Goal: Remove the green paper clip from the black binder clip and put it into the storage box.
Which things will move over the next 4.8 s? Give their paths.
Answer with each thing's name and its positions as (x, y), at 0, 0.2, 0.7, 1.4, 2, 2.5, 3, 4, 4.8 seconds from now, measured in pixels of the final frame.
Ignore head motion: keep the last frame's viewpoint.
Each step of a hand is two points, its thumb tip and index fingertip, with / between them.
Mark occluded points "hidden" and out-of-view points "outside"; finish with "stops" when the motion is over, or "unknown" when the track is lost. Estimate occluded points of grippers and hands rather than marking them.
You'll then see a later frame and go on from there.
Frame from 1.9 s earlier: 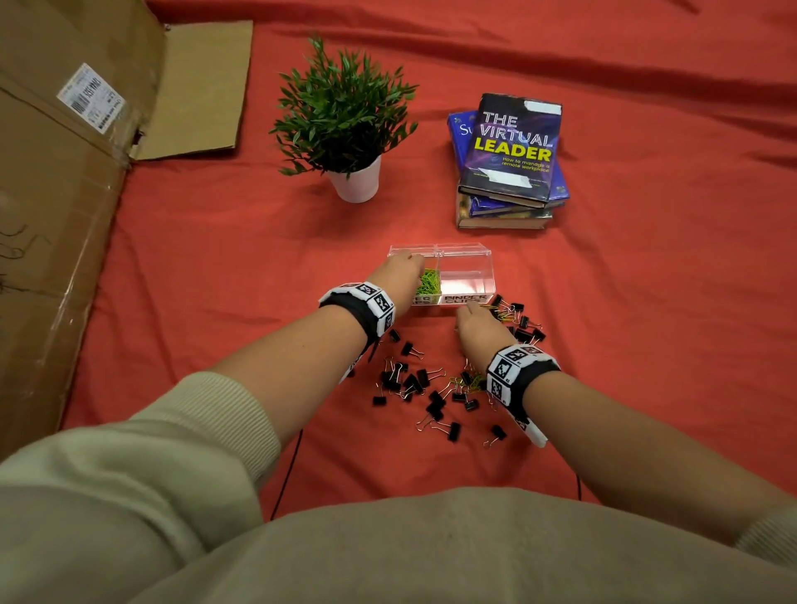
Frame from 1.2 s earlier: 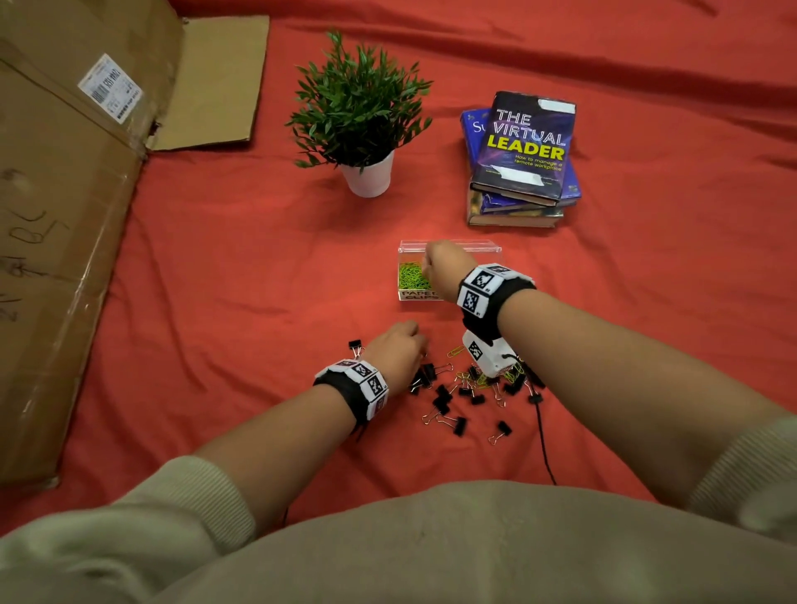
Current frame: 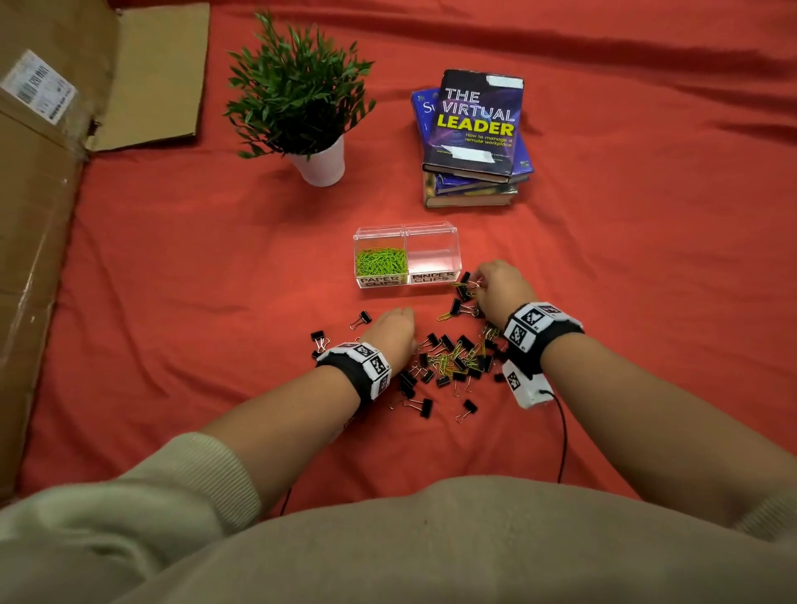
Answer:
left hand: (409, 334)/(407, 322) (410, 317)/(416, 310) (447, 313)/(440, 306) (433, 307)/(438, 301) (442, 314)/(455, 302) (432, 321)/(433, 311) (422, 325)/(424, 319) (410, 351)/(412, 345) (431, 334)/(425, 348)
right hand: (482, 291)/(474, 284) (479, 295)/(480, 298) (493, 307)/(494, 309) (481, 313)/(482, 314) (480, 286)/(467, 286) (466, 292)/(468, 291) (490, 321)/(482, 325) (467, 338)/(475, 338) (455, 359)/(471, 364)

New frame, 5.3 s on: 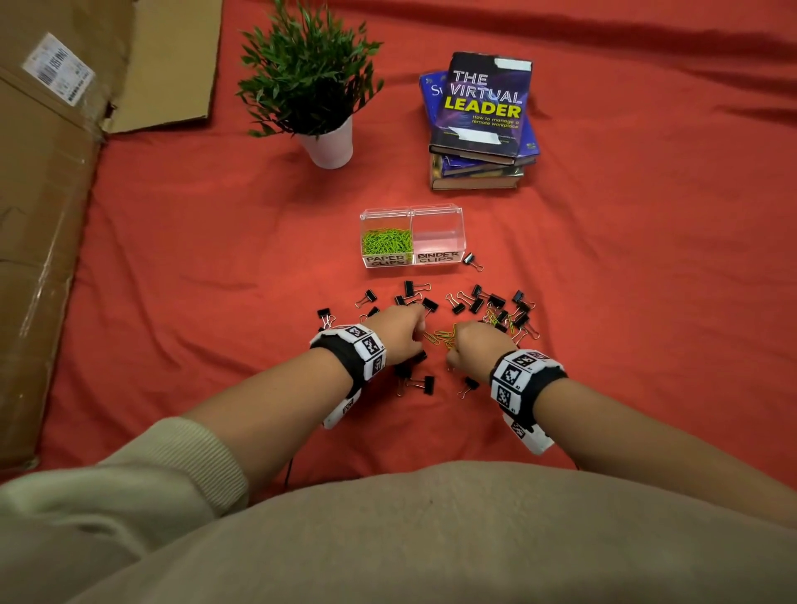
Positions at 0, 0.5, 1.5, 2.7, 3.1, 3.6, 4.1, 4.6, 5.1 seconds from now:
left hand: (419, 341)/(421, 329) (429, 334)/(422, 326) (452, 337)/(441, 323) (420, 301)/(435, 312) (484, 304)/(464, 315) (463, 326)/(460, 318) (473, 316)/(473, 310) (445, 301)/(455, 301) (466, 327)/(462, 323)
right hand: (453, 351)/(466, 352) (483, 318)/(473, 319) (487, 330)/(475, 326) (471, 310)/(471, 315) (514, 313)/(512, 317) (514, 321)/(520, 324) (518, 317)/(523, 325) (509, 311)/(505, 315) (507, 330)/(508, 318)

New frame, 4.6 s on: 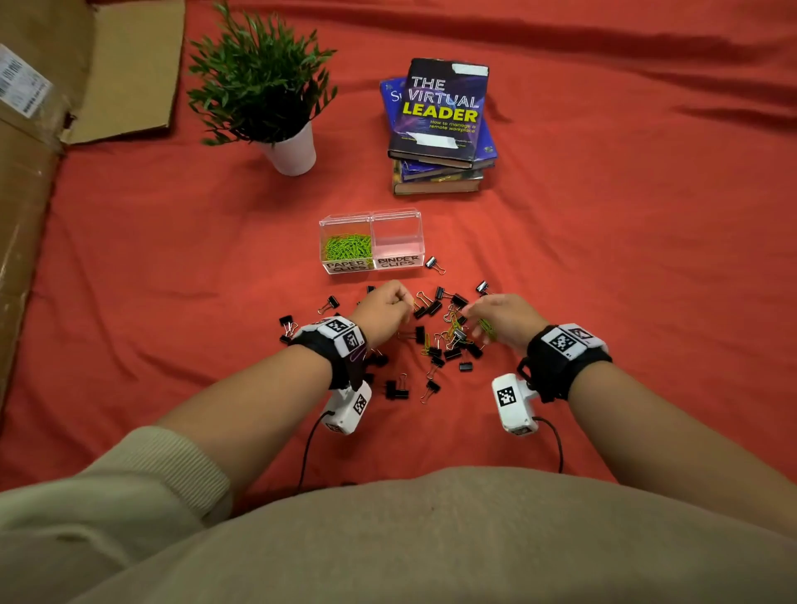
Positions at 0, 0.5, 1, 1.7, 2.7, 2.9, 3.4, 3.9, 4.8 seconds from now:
left hand: (404, 306)/(413, 305) (426, 330)/(423, 327) (409, 337)/(416, 329) (414, 306)/(415, 309) (425, 347)/(423, 342) (422, 347)/(415, 346) (407, 326)/(408, 322) (416, 307)/(416, 315) (328, 296)/(332, 314)
right hand: (467, 314)/(463, 318) (467, 333)/(468, 320) (461, 326)/(459, 318) (460, 319)/(467, 319) (490, 339)/(499, 344) (485, 340)/(489, 344) (465, 322)/(456, 324) (453, 338)/(454, 337) (347, 234)/(350, 242)

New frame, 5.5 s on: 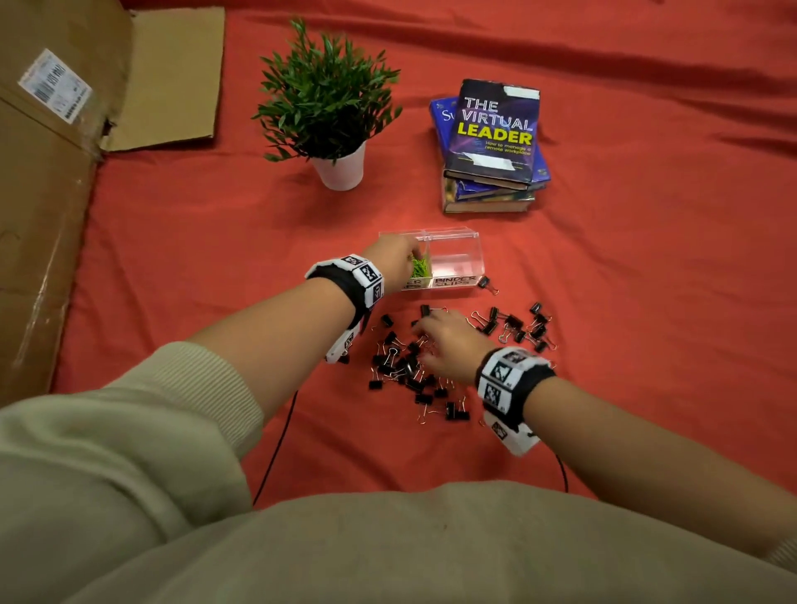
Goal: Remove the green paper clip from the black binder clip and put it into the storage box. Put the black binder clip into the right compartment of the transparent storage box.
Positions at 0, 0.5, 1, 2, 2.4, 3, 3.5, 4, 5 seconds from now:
black binder clip: hidden hidden hidden hidden (474, 334) (468, 265) hidden hidden hidden
black binder clip: hidden hidden hidden hidden hidden (403, 338) (443, 253) hidden hidden
left hand: (404, 260)/(419, 261) (389, 378)/(400, 330) (386, 363)/(389, 341) (406, 355)/(402, 327) (396, 354)/(402, 348) (406, 342)/(411, 338) (450, 259)/(456, 258) (456, 289)/(461, 287) (417, 330)/(435, 303)
right hand: (426, 356)/(418, 334) (421, 371)/(406, 355) (436, 342)/(434, 335) (467, 343)/(485, 295) (470, 348)/(467, 330) (467, 270)/(466, 264) (488, 249)/(486, 245) (485, 330)/(497, 297) (467, 265)/(466, 259)

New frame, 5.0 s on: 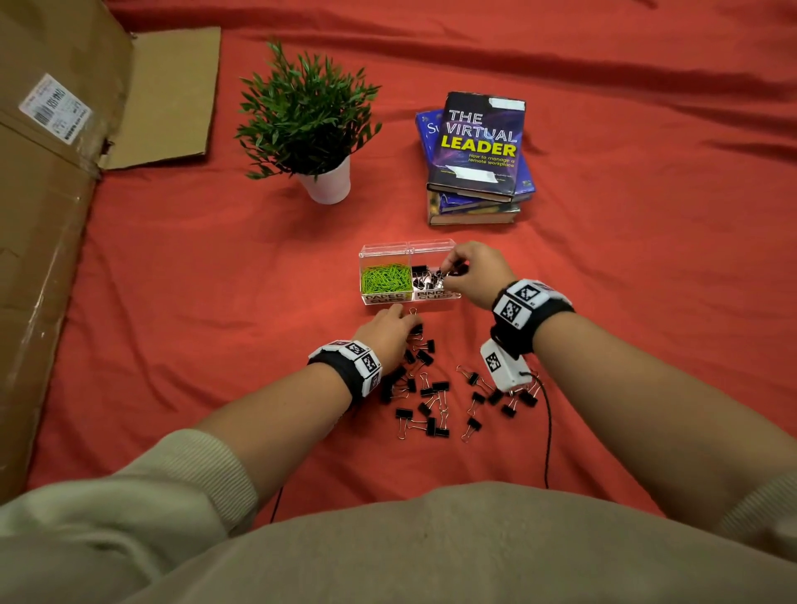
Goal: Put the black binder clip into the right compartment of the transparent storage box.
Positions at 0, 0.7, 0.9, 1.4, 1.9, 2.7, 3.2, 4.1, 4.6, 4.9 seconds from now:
black binder clip: hidden (426, 355) (428, 359) (443, 361) (452, 264) hidden hidden hidden hidden hidden
black binder clip: hidden hidden hidden hidden hidden hidden (448, 389) (446, 268) hidden hidden
black binder clip: hidden hidden hidden hidden hidden hidden hidden hidden (511, 358) (497, 370)
left hand: (398, 343)/(418, 317) (391, 347)/(400, 328) (389, 349)/(395, 335) (387, 350)/(391, 337) (416, 326)/(417, 317) (436, 371)/(434, 362) (415, 380)/(425, 363) (391, 383)/(402, 361) (396, 371)/(404, 371) (398, 366)/(404, 366)
right hand: (445, 279)/(444, 274) (427, 367)/(423, 346) (433, 368)/(424, 356) (440, 368)/(440, 361) (456, 269)/(452, 262) (470, 382)/(462, 366) (448, 397)/(448, 383) (440, 281)/(444, 265) (504, 379)/(506, 341) (494, 382)/(498, 367)

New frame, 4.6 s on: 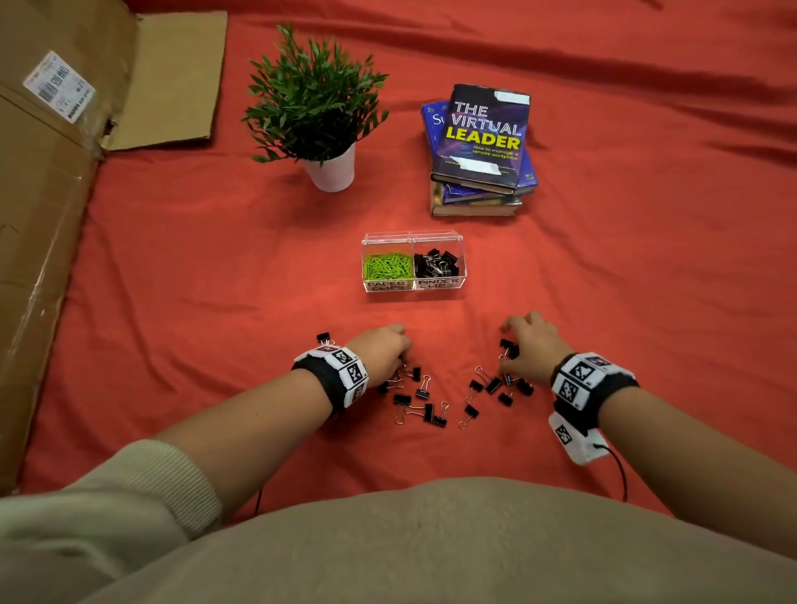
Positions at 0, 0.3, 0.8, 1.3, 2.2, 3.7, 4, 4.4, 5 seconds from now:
black binder clip: (509, 347) (495, 359) (468, 349) hidden hidden hidden hidden hidden hidden
black binder clip: hidden hidden hidden hidden hidden hidden (405, 335) (430, 256) hidden
black binder clip: hidden hidden hidden hidden hidden (475, 396) (482, 382) (471, 310) hidden
left hand: (396, 357)/(404, 357) (398, 353)/(404, 352) (435, 274)/(438, 273) (428, 283)/(435, 275) (397, 359)/(398, 345) (385, 365)/(392, 357) (409, 340)/(415, 331) (429, 260)/(432, 250) (427, 355)/(435, 340)
right hand: (502, 368)/(505, 331) (492, 370)/(496, 356) (469, 346)/(470, 346) (453, 252)/(454, 251) (449, 378)/(441, 371) (486, 391)/(470, 394) (488, 380)/(483, 377) (472, 318)/(470, 314) (480, 313)/(480, 307)

